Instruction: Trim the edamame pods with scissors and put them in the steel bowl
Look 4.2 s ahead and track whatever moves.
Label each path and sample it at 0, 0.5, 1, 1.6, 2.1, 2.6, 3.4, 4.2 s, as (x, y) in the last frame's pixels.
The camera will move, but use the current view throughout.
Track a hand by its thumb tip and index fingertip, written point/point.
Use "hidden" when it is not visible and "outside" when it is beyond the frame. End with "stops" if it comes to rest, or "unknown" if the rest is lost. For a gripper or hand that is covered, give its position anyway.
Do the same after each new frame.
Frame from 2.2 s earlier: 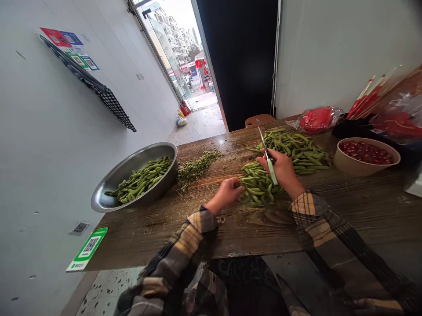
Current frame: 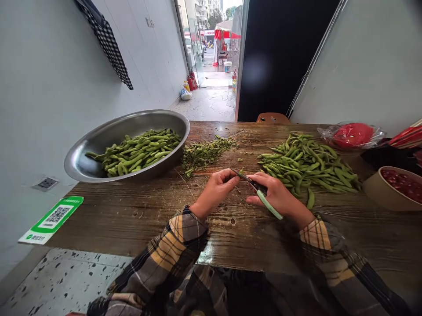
scissors with pale green handles: (258, 189) (255, 190) (254, 189) (260, 184) (256, 188) (255, 187) (276, 178) (315, 157)
left hand: (242, 178)/(242, 181) (241, 181)/(239, 180) (241, 184)/(240, 181) (231, 171)/(226, 171) (242, 178)/(244, 182) (245, 179)/(246, 183) (239, 179)/(238, 180) (265, 163)/(269, 161)
right hand: (245, 200)/(243, 181) (247, 201)/(245, 183) (246, 202)/(246, 184) (250, 192)/(250, 174) (248, 196)/(246, 178) (246, 200)/(245, 181) (264, 177)/(265, 164) (308, 152)/(304, 143)

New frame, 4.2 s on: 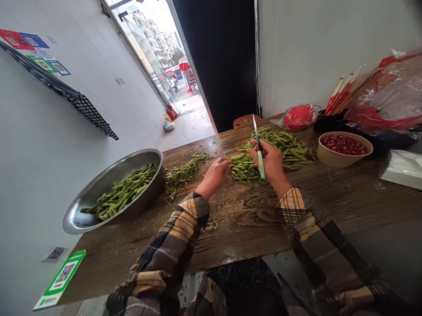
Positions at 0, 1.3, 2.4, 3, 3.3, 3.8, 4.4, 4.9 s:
scissors with pale green handles: (259, 151) (246, 164) (229, 190) (233, 184) (231, 188) (231, 190) (234, 181) (235, 182)
handful of green edamame pods: hidden (210, 182) (206, 189) (200, 184) (201, 185) (202, 189) hidden hidden
small heap of green edamame pods: (243, 169) (228, 192) stops
left hand: (230, 169)/(234, 165) (211, 184)/(213, 183) (210, 189)/(215, 192) (196, 184)/(199, 185) (199, 185)/(202, 185) (198, 184)/(200, 187) (224, 204)/(228, 199) (218, 199)/(216, 203)
right hand: (250, 150)/(250, 143) (235, 164)/(236, 157) (222, 200)/(220, 187) (225, 193)/(225, 177) (224, 199)/(221, 182) (224, 197)/(222, 185) (225, 185)/(225, 175) (226, 187)/(226, 177)

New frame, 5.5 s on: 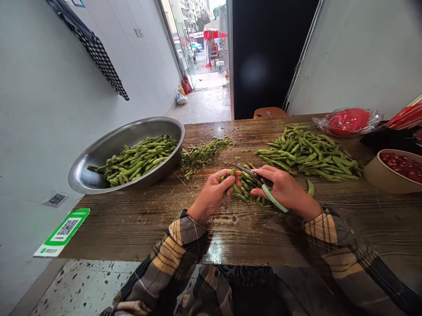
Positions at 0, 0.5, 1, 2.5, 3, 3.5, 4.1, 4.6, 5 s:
handful of green edamame pods: (230, 176) (232, 184) (232, 184) (226, 180) (225, 179) (227, 179) (222, 180) stops
left hand: (238, 176)/(241, 177) (243, 183)/(246, 188) (245, 184)/(247, 186) (238, 181)/(234, 186) (239, 184)/(234, 183) (242, 183)/(236, 183) (232, 174)/(229, 172) (236, 177)/(231, 174) (229, 172)/(226, 172)

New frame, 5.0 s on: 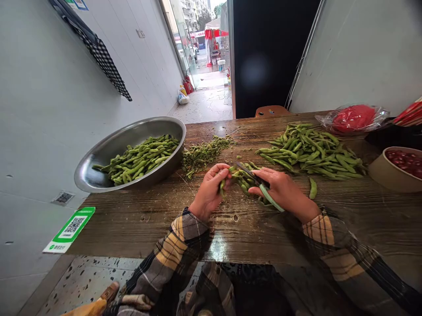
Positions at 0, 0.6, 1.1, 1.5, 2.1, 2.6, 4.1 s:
handful of green edamame pods: (224, 181) (227, 178) (223, 177) (227, 181) (227, 181) (227, 181) (214, 180)
left hand: (231, 171)/(228, 170) (234, 180)/(234, 178) (238, 176)/(236, 175) (242, 181)/(241, 179) (241, 181)/(243, 181) (242, 182)/(242, 181) (221, 165)/(221, 172)
right hand: (251, 190)/(249, 176) (252, 186)/(252, 171) (250, 195)/(247, 176) (249, 198)/(245, 180) (250, 197)/(246, 179) (249, 196)/(245, 181) (254, 182)/(254, 168)

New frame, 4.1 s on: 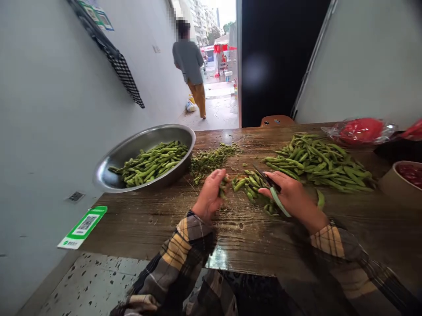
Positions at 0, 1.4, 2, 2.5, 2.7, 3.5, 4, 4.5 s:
handful of green edamame pods: (223, 186) (235, 184) (233, 185) (233, 186) (234, 189) (222, 182) (224, 178) (232, 182)
left hand: (230, 171)/(229, 178) (249, 186)/(246, 187) (243, 178)/(239, 180) (241, 179)/(238, 180) (242, 179)/(238, 181) (226, 176)/(224, 174) (234, 181)/(232, 181) (245, 183)/(242, 183)
right hand: (262, 190)/(262, 176) (258, 201)/(255, 182) (259, 197)/(257, 182) (256, 200)/(255, 181) (256, 198)/(255, 182) (261, 189)/(262, 174) (260, 191)/(260, 176) (258, 198)/(258, 179)

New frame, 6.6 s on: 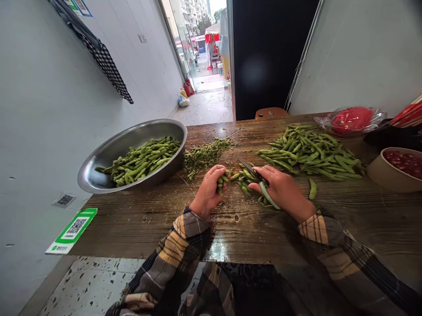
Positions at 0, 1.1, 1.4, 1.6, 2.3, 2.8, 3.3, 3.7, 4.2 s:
scissors with pale green handles: (259, 180) (259, 179) (258, 181) (257, 182) (259, 181) (255, 184) (259, 180) (265, 175) (266, 167)
handful of green edamame pods: (222, 181) (225, 172) (224, 176) (224, 175) (222, 177) (225, 183) (225, 183) (212, 177) hidden
left hand: (228, 171)/(225, 173) (233, 172)/(231, 174) (238, 176)/(236, 178) (239, 176)/(238, 174) (230, 170)/(228, 170) (235, 174)/(234, 174) (233, 172)/(233, 173) (219, 161)/(217, 168) (152, 138)/(141, 124)
right hand: (250, 185)/(251, 171) (252, 189)/(251, 171) (250, 191)/(248, 174) (250, 190)/(247, 176) (251, 188)/(249, 172) (248, 194)/(246, 176) (251, 185)/(251, 172) (257, 178)/(258, 165) (258, 172)/(260, 160)

